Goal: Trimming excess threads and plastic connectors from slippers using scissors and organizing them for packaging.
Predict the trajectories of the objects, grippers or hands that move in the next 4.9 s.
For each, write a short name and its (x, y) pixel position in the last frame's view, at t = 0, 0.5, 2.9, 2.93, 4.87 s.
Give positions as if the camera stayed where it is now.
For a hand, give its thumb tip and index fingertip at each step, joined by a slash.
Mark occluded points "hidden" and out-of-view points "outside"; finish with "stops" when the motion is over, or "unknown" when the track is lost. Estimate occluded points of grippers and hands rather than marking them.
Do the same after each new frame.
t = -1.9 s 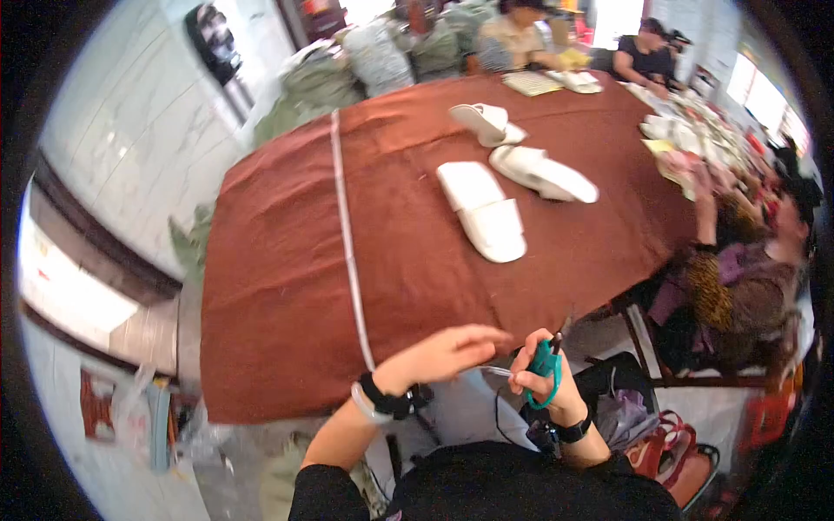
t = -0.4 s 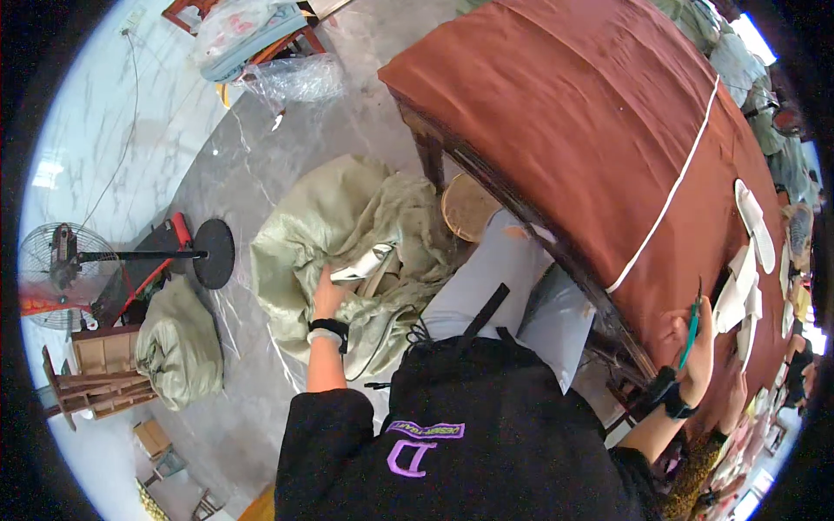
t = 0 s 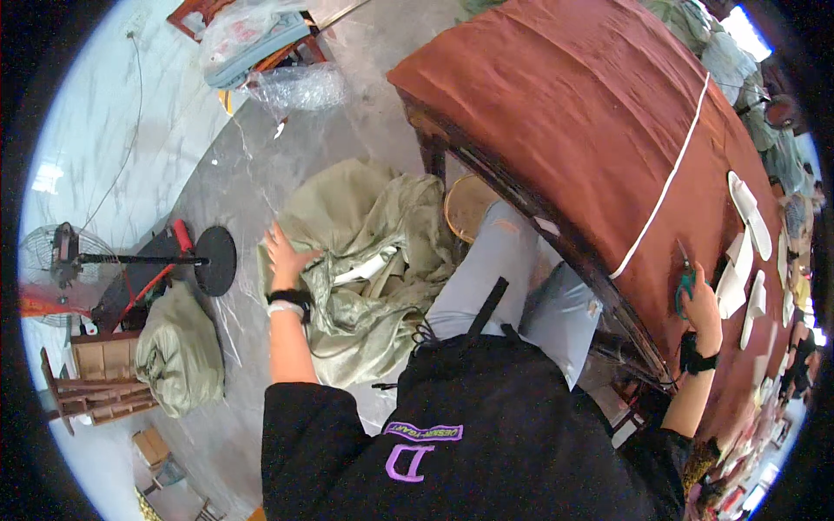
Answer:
teal-handled scissors: (685, 279) (681, 279) (669, 292) stops
large green woven sack: (358, 267) (364, 262) (396, 188) (397, 188) (296, 191)
left hand: (317, 254)/(271, 222) (358, 305)/(347, 305) (260, 281)/(282, 270) (267, 288)/(285, 280) (259, 127)/(264, 133)
right hand: (686, 292)/(699, 261) (666, 291)/(674, 258) (712, 214)/(693, 189) (710, 211)/(692, 187) (695, 266)/(678, 253)

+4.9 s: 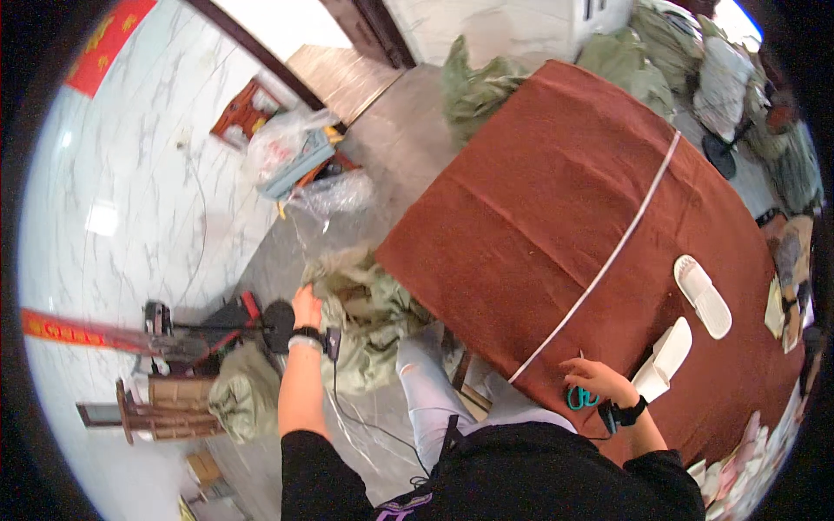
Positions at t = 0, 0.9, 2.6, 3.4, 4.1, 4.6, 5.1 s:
large green woven sack: (358, 317) (356, 312) (383, 326) (370, 325) (251, 240) (267, 116) (587, 155)
left hand: (337, 275)/(340, 278) (317, 310)/(316, 312) (332, 359)/(320, 346) (310, 346)/(315, 344) (223, 139)/(218, 134) (151, 156)/(152, 135) (597, 37)/(611, 49)
right hand: (578, 383)/(575, 371) (493, 366)/(490, 348) (433, 296)/(449, 294) (376, 297)/(378, 304) (283, 236)/(284, 242) (352, 136)/(353, 124) (557, 76)/(564, 74)

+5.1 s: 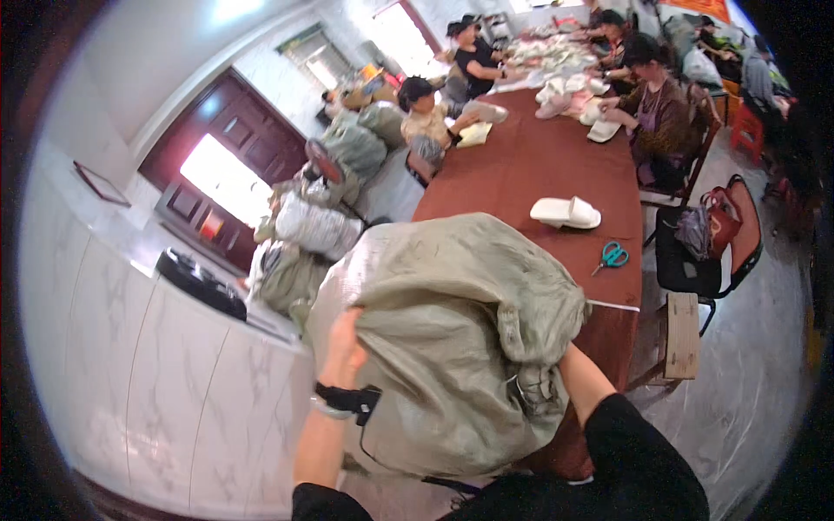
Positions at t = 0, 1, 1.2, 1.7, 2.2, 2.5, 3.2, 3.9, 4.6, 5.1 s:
large green woven sack: (446, 341) (451, 318) (440, 315) (442, 321) (496, 303) stops
left hand: (356, 309)/(363, 301) (329, 363)/(329, 358) (331, 381)/(335, 377) (350, 426)/(362, 421) (514, 473)/(488, 467) (554, 482)/(535, 467) (598, 381)/(574, 367) (593, 370)/(579, 385) (593, 377)/(576, 371) (577, 345)/(548, 350)
right hand: (408, 337)/(397, 340) (497, 343)/(494, 347) (505, 365)/(504, 369) (556, 410)/(554, 411) (677, 403)/(672, 402) (708, 390)/(704, 392) (692, 294)/(688, 292) (627, 238)/(618, 235) (635, 237)/(626, 239) (620, 234)/(609, 222)

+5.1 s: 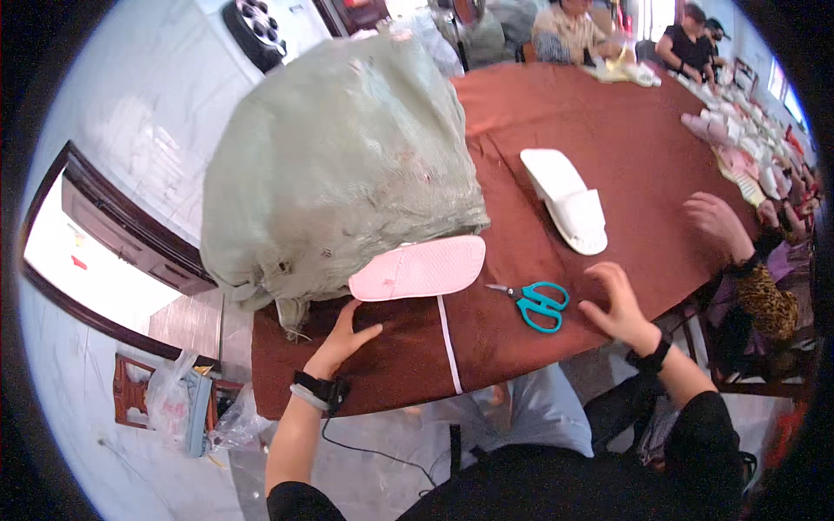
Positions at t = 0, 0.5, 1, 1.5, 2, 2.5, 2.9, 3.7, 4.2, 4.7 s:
teal-handled scissors: (534, 303) (545, 300) (550, 367) (437, 320) (461, 315) (563, 303) (529, 383) (552, 427) (515, 456) (538, 433)
pair of pink slippers: (417, 268) (451, 290) (444, 390) (450, 393) (462, 398) (508, 386) (517, 441) (409, 456) (412, 492) (400, 468)
left hand: (382, 330)/(364, 298) (420, 281)/(418, 273) (396, 379)/(407, 369) (419, 410)/(420, 395) (452, 425)/(426, 398) (488, 423)/(456, 399) (495, 459)/(460, 432) (370, 456)/(392, 421) (361, 479)/(391, 452) (342, 453)/(367, 425)
right hand: (586, 304)/(590, 273) (552, 311)/(555, 281) (547, 375)/(540, 338) (437, 327)/(429, 302) (447, 323)/(450, 297) (538, 316)/(553, 275) (518, 394)/(512, 366) (549, 435)/(526, 421) (519, 445)/(490, 477) (548, 438)/(517, 447)

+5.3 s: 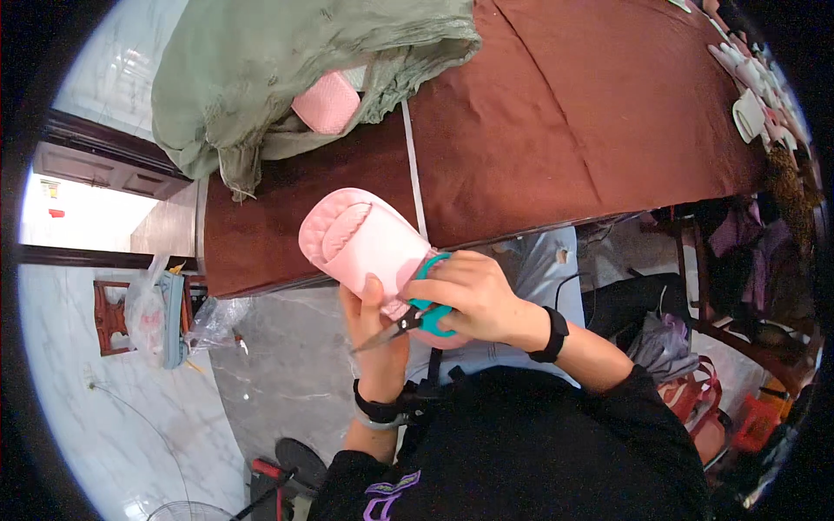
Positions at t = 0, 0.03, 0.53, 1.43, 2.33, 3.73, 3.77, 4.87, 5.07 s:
teal-handled scissors: (417, 313) (416, 313) (416, 326) (350, 309) (334, 315) (633, 236) (626, 237) (623, 107) (677, 55)
pair of pink slippers: (378, 260) (378, 265) (203, 405) (271, 438) (263, 427) (730, 98) stops
pink slipper: hidden hidden hidden hidden hidden (336, 164) (339, 174) (361, 224) (339, 193)
pink slipper: (326, 103) (326, 103) (326, 103) (326, 103) (326, 103) (411, 92) (418, 100) (547, 121) (603, 66)
pink slipper: hidden hidden hidden hidden hidden hidden hidden (419, 145) (459, 191)
small round tan bin: hidden hidden (364, 283) (350, 313) (361, 327) stops
left hand: (363, 283)/(362, 258) (361, 285)/(363, 261) (207, 441)/(208, 421) (260, 458)/(262, 437) (249, 453)/(251, 432) (312, 123)/(295, 107) (319, 141)/(294, 120) (355, 253)/(328, 219) (337, 233)/(311, 195)
right hand: (435, 320)/(411, 293) (433, 320)/(409, 294) (421, 332)/(407, 316) (359, 313)/(338, 299) (332, 336)/(322, 307) (637, 228)/(625, 205) (624, 233)/(614, 206) (602, 92)/(595, 73) (662, 34)/(650, 17)

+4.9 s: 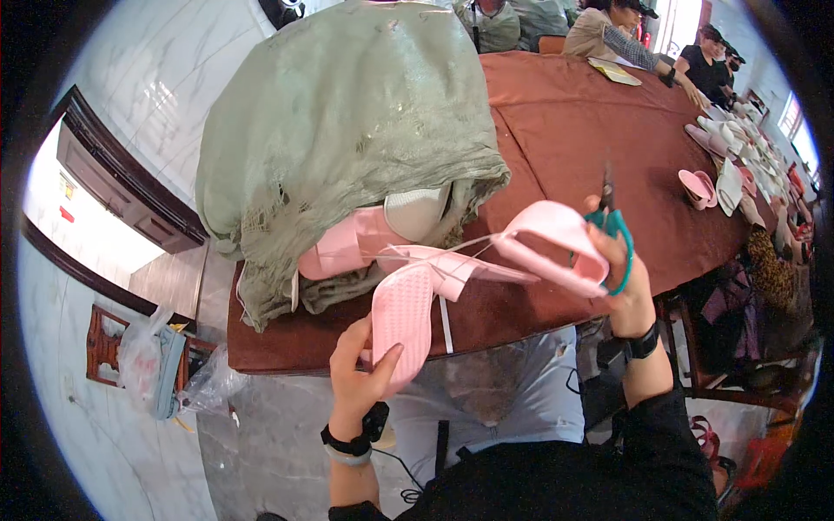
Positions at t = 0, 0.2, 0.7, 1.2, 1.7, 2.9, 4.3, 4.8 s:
teal-handled scissors: (609, 234) (648, 192) (673, 155) (569, 232) (612, 220) (650, 235) (704, 205) (652, 204)
pink slipper: (401, 326) (390, 300) (345, 194) (416, 242) (416, 242) (440, 313) (495, 278) (512, 289)
pink slipper: (553, 247) (596, 204) (599, 136) (518, 241) (552, 213) (578, 251) (652, 172) (604, 184)
pink slipper: (459, 268) (495, 308) (452, 260) (488, 299) (488, 299) (488, 299) (455, 230) (516, 222)
pink slipper: (347, 244) (347, 244) (347, 244) (347, 244) (347, 244) (347, 244) (347, 322) (415, 324)
left hand: (395, 350)/(375, 319) (385, 332)/(367, 298) (353, 226)/(326, 206) (302, 281)/(280, 259) (366, 330)/(357, 319) (443, 389)/(421, 359) (335, 327)/(305, 311) (428, 328)/(429, 305)
right hand: (594, 226)/(590, 208) (638, 181)/(631, 163) (646, 130)/(647, 114) (546, 236)/(559, 211) (591, 203)/(599, 196) (611, 248)/(622, 213) (680, 189)/(679, 173) (637, 182)/(648, 182)

